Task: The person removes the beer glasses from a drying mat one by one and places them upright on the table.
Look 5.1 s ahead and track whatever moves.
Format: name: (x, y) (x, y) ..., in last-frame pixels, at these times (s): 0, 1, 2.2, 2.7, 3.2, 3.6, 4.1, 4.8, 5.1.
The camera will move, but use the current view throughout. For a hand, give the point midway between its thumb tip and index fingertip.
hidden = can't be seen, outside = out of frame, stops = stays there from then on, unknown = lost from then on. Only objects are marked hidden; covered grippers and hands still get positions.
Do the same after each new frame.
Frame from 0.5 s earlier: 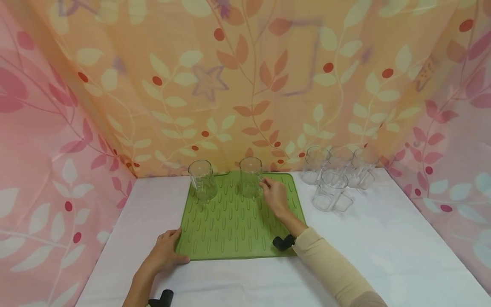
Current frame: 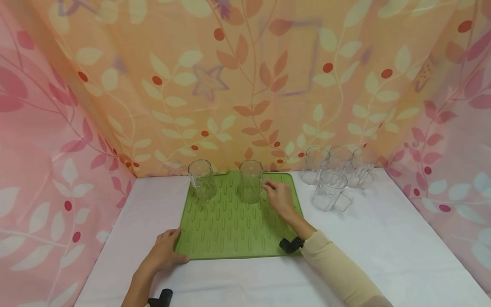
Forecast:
clear glass beer mug: (252, 182) (255, 193) (267, 201) (268, 203) (267, 203) (267, 203) (267, 202) (266, 200) (265, 198)
right hand: (262, 185) (270, 195) (285, 203) (286, 206) stops

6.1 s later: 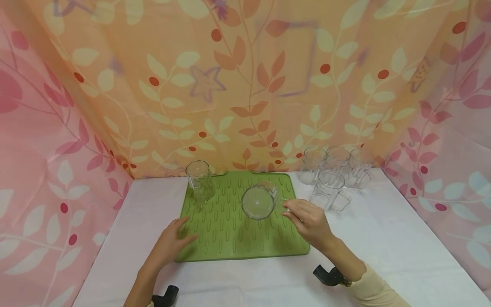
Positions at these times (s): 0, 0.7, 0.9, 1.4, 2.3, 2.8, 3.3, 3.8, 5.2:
clear glass beer mug: (261, 200) (256, 205) (255, 207) (253, 210) (249, 214) (249, 214) (249, 212) (248, 211) (252, 218)
left hand: (190, 227) (226, 202) (233, 200) (241, 206) (243, 209) (244, 210) (243, 212) (241, 211) (244, 218)
right hand: (283, 212) (278, 216) (277, 218) (274, 222) (270, 229) (269, 229) (266, 232) (268, 228) (280, 205)

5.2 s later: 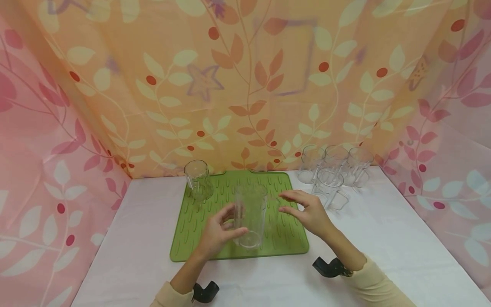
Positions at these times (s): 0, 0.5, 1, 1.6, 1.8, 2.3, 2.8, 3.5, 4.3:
clear glass beer mug: (250, 217) (254, 221) (257, 221) (257, 221) (257, 221) (257, 221) (260, 220) (287, 186) (325, 163)
left hand: (243, 218) (246, 223) (247, 224) (248, 224) (248, 224) (247, 223) (245, 222) (214, 216) (188, 224)
right hand: (278, 204) (278, 210) (278, 212) (279, 213) (279, 214) (281, 215) (284, 212) (313, 185) (351, 169)

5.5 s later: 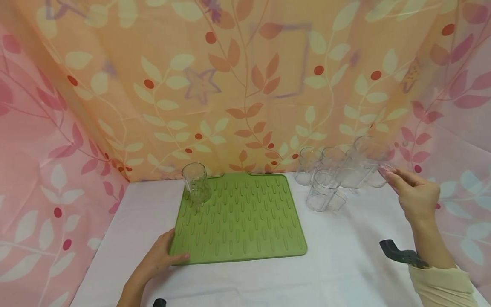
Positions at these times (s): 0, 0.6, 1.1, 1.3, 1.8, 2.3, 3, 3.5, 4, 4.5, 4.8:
clear glass beer mug: (362, 163) (370, 172) (361, 182) (355, 188) (350, 192) stops
right hand: (389, 170) (397, 179) (387, 191) (381, 194) (375, 198) (370, 201) (383, 188) (338, 177) (275, 174) (225, 184) (205, 196)

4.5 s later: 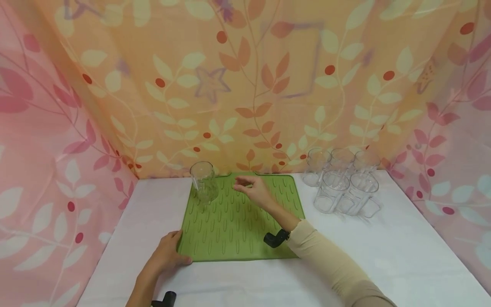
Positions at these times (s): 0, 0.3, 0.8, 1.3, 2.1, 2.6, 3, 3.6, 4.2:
clear glass beer mug: (205, 182) (205, 182) (205, 182) (204, 179) (208, 179) (211, 180) (216, 180) (226, 175) (253, 172)
right hand: (232, 183) (213, 195) (200, 198) (199, 198) (210, 193) (219, 189) (226, 187) (239, 182) (269, 181)

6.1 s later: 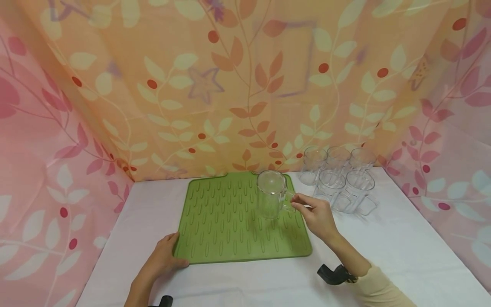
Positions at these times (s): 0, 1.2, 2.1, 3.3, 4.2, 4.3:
clear glass beer mug: (271, 195) (266, 197) (259, 204) (250, 222) (247, 219) (247, 219)
left hand: (182, 249) (181, 250) (216, 213) (243, 221) (240, 220) (239, 219)
right hand: (292, 203) (291, 204) (284, 211) (273, 228) stops

